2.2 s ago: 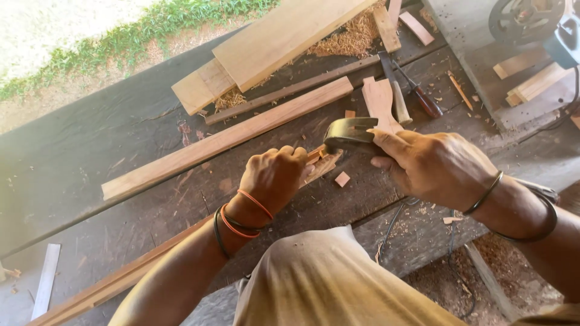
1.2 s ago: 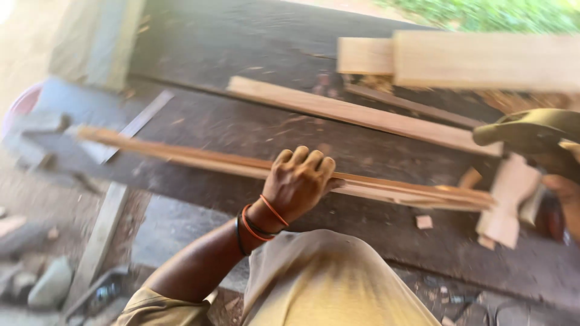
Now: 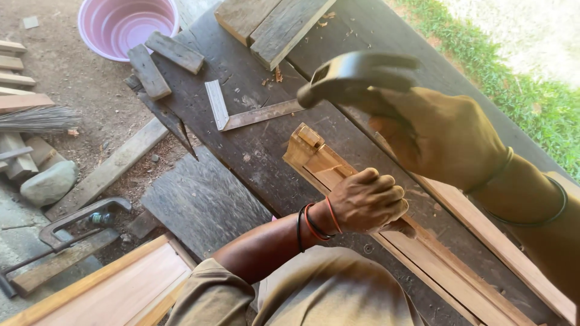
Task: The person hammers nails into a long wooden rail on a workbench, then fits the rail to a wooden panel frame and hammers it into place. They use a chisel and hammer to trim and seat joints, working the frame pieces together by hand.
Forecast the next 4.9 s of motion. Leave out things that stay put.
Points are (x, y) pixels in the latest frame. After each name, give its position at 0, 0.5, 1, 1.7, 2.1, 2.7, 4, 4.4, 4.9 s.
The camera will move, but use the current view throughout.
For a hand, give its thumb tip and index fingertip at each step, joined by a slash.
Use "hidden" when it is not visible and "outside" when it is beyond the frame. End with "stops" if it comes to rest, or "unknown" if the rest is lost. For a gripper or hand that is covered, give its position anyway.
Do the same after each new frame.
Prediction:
claw hammer: (372, 89) (420, 82) (433, 65) (353, 126) outside outside outside outside outside
raised wooden panel: (426, 249) (431, 254) (432, 259) (434, 257) (463, 275) (436, 253) outside outside outside
U-shaped grooved wooden frame: (408, 264) (412, 268) (413, 272) (421, 271) (445, 285) (422, 250) outside outside outside
left hand: (405, 224)/(400, 204) (409, 233)/(399, 209) (412, 231)/(397, 211) (416, 235)/(398, 209) (435, 243)/(412, 216) outside/(487, 301) outside/(512, 318) outside/(517, 315) outside
right hand: (372, 129)/(372, 98) (396, 122)/(397, 102) (404, 112)/(399, 94) (370, 147)/(367, 121) outside outside outside outside outside

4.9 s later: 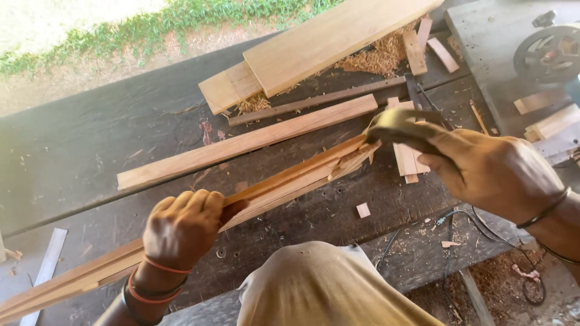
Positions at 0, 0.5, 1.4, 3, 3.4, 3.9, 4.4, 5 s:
claw hammer: (412, 134) (415, 121) (456, 85) (116, 153) (8, 290) (32, 278) (33, 281) (21, 267)
raised wooden panel: (227, 206) (222, 206) (222, 199) (191, 242) (176, 256) (171, 251) (173, 249) (176, 254)
U-shaped grooved wooden frame: (237, 220) (236, 222) (234, 221) (202, 254) (188, 274) (184, 270) (183, 264) (189, 277)
left hand: (242, 201)/(209, 210) (240, 200)/(209, 211) (235, 192)/(203, 206) (180, 238)/(172, 244) (169, 251)/(160, 248) (163, 248)/(156, 248) (160, 244)/(153, 245) (167, 244)/(154, 241)
right hand: (432, 151)/(427, 123) (433, 149)/(425, 121) (450, 122)/(451, 93) (120, 190)/(107, 170) (20, 296)/(23, 280) (37, 285)/(36, 274) (37, 281)/(34, 276) (31, 270)/(25, 266)

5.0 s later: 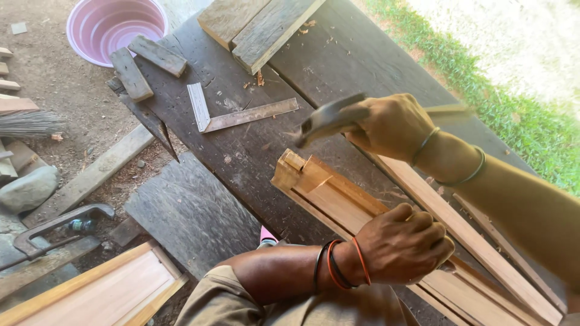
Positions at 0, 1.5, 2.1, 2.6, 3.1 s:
claw hammer: (344, 116) (345, 100) (345, 106) (352, 96) (339, 120)
raised wooden panel: (444, 276) (444, 279) (447, 283) (446, 285) (453, 286)
left hand: (449, 263)/(440, 246) (460, 267)/(443, 246) (463, 273)/(446, 249) (472, 280)/(451, 255) (472, 281)/(449, 255)
right hand: (344, 125)/(344, 117) (338, 118)/(330, 116) (340, 121)/(340, 114) (346, 118)/(344, 112) (345, 129)/(343, 123)

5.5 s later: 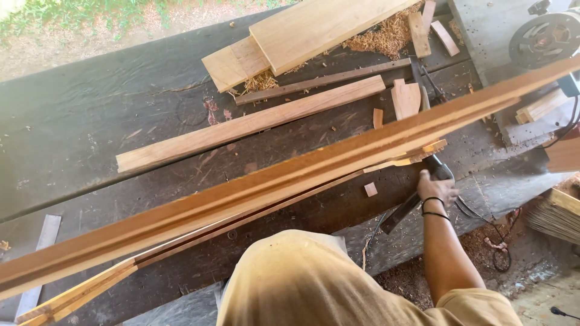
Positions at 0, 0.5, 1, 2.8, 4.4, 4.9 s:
claw hammer: (415, 197) (411, 231) stops
raised wooden panel: hidden hidden outside (373, 198) stops

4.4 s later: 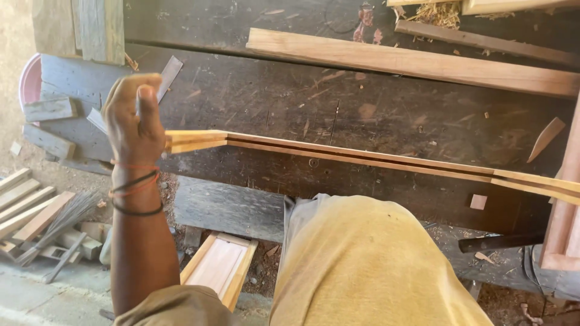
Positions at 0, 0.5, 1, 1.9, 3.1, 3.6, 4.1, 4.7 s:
raised wooden panel: (567, 199) (567, 199) (567, 199) (567, 199) (567, 199) (567, 199) (567, 199) outside
U-shaped grooved wooden frame: (358, 158) (358, 158) (358, 158) (332, 111) outside outside outside outside
left hand: (153, 90)/(157, 87) (158, 106)/(155, 102) (144, 140)/(147, 131) (201, 126)/(197, 113) outside outside (222, 34)/(195, 28) (370, 151)/(362, 135)

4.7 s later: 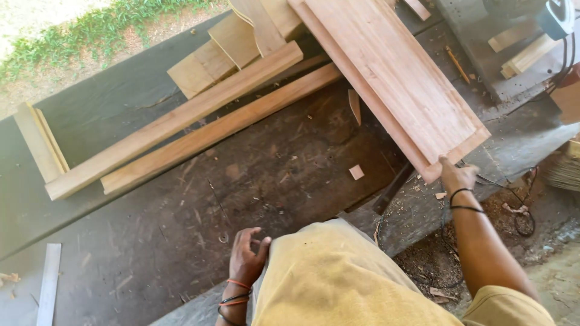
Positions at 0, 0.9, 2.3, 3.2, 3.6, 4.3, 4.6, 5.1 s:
raised wooden panel: (390, 72) (418, 74) (380, 156) (114, 283) (156, 258) (210, 226) (215, 217) (218, 223)
left hand: (268, 240)/(258, 230) (335, 267)/(324, 251) (204, 236)/(242, 205) outside unknown
right hand: (441, 159)/(464, 168) (483, 149)/(464, 152) (550, 233)/(531, 199) (317, 261)/(314, 256) (303, 253)/(301, 245) (399, 225)/(401, 225) (399, 212)/(408, 224) (325, 207)/(341, 191)

